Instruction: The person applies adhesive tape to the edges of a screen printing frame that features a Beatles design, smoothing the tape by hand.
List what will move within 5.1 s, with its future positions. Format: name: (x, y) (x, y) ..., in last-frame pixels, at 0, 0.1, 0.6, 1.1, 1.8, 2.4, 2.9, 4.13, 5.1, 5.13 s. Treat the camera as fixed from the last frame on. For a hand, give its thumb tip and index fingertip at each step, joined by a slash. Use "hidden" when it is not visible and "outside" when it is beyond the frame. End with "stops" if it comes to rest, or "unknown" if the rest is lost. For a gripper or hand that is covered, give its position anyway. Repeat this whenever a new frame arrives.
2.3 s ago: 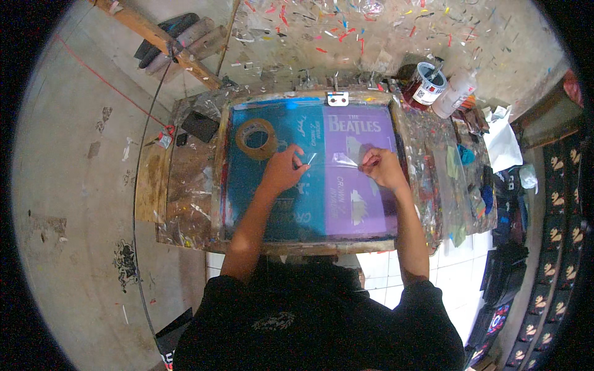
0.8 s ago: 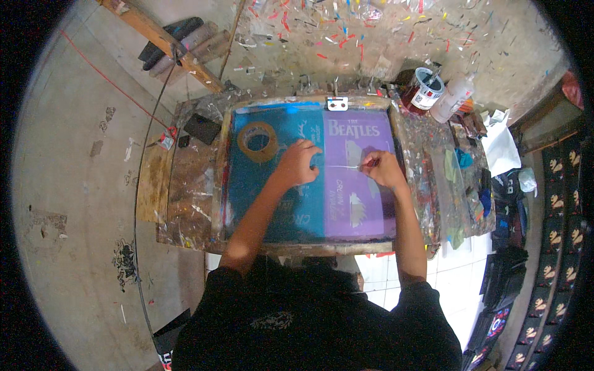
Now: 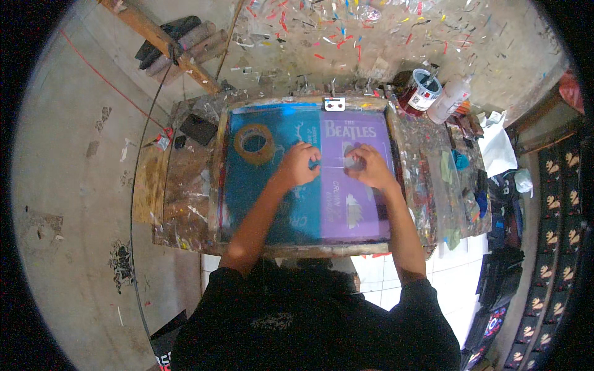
roll of tan packing tape: (253, 144) (253, 144) (253, 144) (253, 144) (253, 144) (256, 145) (300, 229) (189, 259) (254, 207) (254, 207)
left hand: (317, 168)/(318, 159) (315, 167)/(316, 159) (308, 167)/(310, 159) (306, 164)/(308, 156) (314, 169)/(314, 161) (267, 168)/(260, 155) (301, 249)/(295, 227) (222, 315)/(209, 315) (317, 173)/(314, 165) (314, 171)/(311, 164)
right hand: (349, 172)/(351, 157) (351, 172)/(351, 159) (355, 171)/(354, 160) (357, 164)/(358, 159) (344, 168)/(342, 160) (284, 140)/(278, 129) (330, 223)/(329, 220) (410, 226)/(409, 223) (365, 147)/(362, 141) (367, 148)/(364, 142)

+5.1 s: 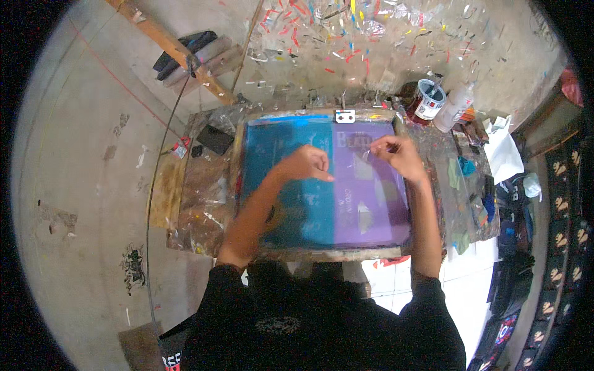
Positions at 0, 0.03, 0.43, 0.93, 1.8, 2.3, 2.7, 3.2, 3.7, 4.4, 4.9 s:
roll of tan packing tape: (270, 215) (270, 215) (270, 215) (270, 215) (270, 215) (270, 215) (267, 216) (279, 225) (223, 297) (256, 204) (269, 211)
strip of clear tape: (353, 160) (351, 159) (342, 162) (339, 164) (340, 161) (344, 159) hidden hidden hidden hidden hidden
strip of clear tape: hidden hidden hidden hidden hidden hidden hidden (316, 226) (382, 353) (351, 237) (422, 186)
left hand: (328, 182)/(325, 174) (326, 180)/(323, 174) (313, 169)/(310, 168) (312, 171)/(306, 170) (310, 164)/(298, 157) (315, 159)/(320, 154) (277, 216)/(270, 203) (285, 233)/(271, 221) (261, 362)/(254, 357) (273, 234)/(283, 229) (286, 220)/(286, 206)
right hand: (373, 156)/(370, 150) (375, 157)/(372, 151) (371, 169)/(369, 160) (366, 172)/(368, 161) (368, 165)/(370, 161) (361, 158)/(362, 152) (296, 218)/(289, 196) (337, 223)/(337, 223) (469, 274)/(473, 277) (418, 230)/(415, 228) (426, 176)/(426, 172)

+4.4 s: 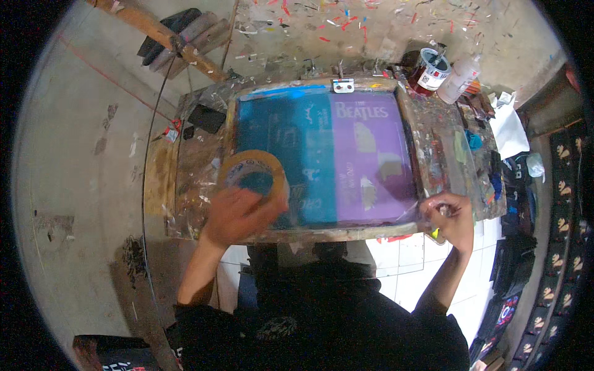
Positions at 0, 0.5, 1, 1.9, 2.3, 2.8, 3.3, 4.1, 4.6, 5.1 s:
roll of tan packing tape: (252, 183) (268, 189) (273, 192) stops
strip of clear tape: (357, 215) (433, 161) (368, 142) (339, 128) (339, 126) (339, 130) (340, 123) (339, 124) (337, 124) (341, 128)
left hand: (273, 214)/(283, 210) (288, 197)/(287, 182) (320, 159)/(315, 140) (310, 134)/(308, 125) (309, 135)/(304, 124) (309, 136)/(302, 123) (308, 134)/(302, 118) (308, 131)/(311, 118) (312, 127)/(308, 124) (311, 128)/(311, 127)
right hand: (427, 208)/(424, 206) (437, 150)/(437, 146) (386, 137)/(381, 128) (370, 133)/(369, 128) (370, 134)/(370, 127) (370, 136)/(371, 132) (370, 131)/(372, 127) (365, 130)/(366, 117) (368, 128)/(366, 124) (371, 132)/(370, 129)

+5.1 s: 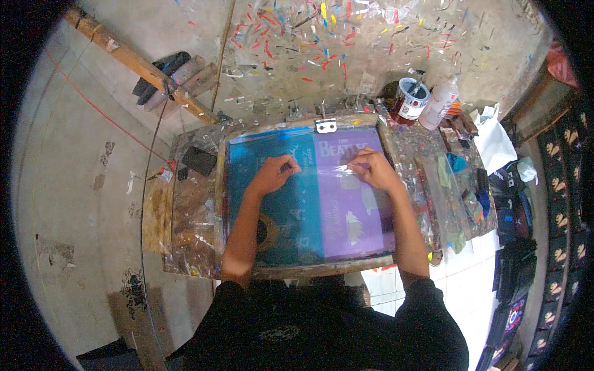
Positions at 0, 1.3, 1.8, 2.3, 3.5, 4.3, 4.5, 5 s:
left hand: (296, 169)/(296, 168) (298, 166)/(293, 165) (296, 164)/(291, 164) (295, 164)/(289, 163) (309, 183)/(309, 165) (301, 169)/(299, 157) (300, 168)/(300, 159) (298, 173)/(295, 169)

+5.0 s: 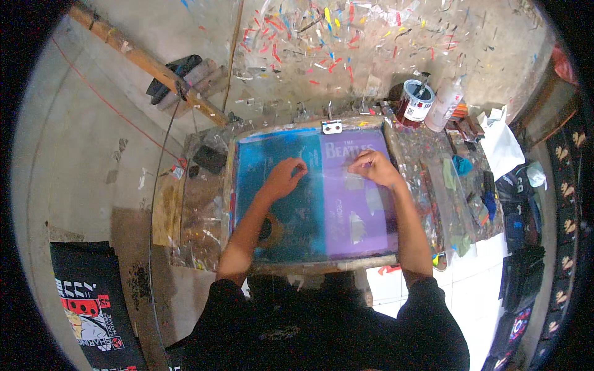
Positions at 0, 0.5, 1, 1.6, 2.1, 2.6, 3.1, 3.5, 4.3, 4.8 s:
right hand: (353, 173)/(350, 170) (356, 167)/(354, 165) (358, 169)/(356, 168) (356, 169)/(354, 167) (361, 166)/(359, 164) (363, 164)/(362, 162) (363, 164)/(358, 161) (364, 165)/(354, 163) (356, 174)/(353, 169) (360, 177)/(355, 176)

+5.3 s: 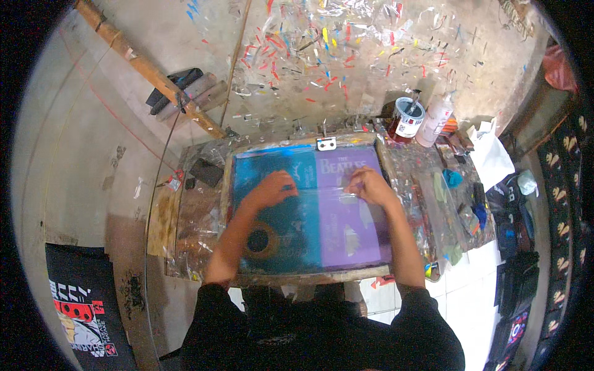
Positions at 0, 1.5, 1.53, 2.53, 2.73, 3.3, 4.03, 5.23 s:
roll of tan packing tape: (259, 240) (259, 240) (259, 240) (259, 240) (259, 240) (259, 240) (259, 240) (269, 258)
left hand: (295, 194)/(292, 191) (303, 198)/(299, 189) (303, 197)/(299, 189) (313, 194)/(300, 186) (305, 193)/(297, 186) (297, 193)/(298, 186) (304, 194)/(308, 189) (272, 263)/(263, 253)
right hand: (349, 192)/(352, 188) (345, 195)/(346, 183) (344, 195)/(346, 183) (338, 192)/(344, 178) (342, 192)/(346, 177) (353, 188)/(344, 180) (347, 192)/(341, 184) (309, 249)/(309, 247)

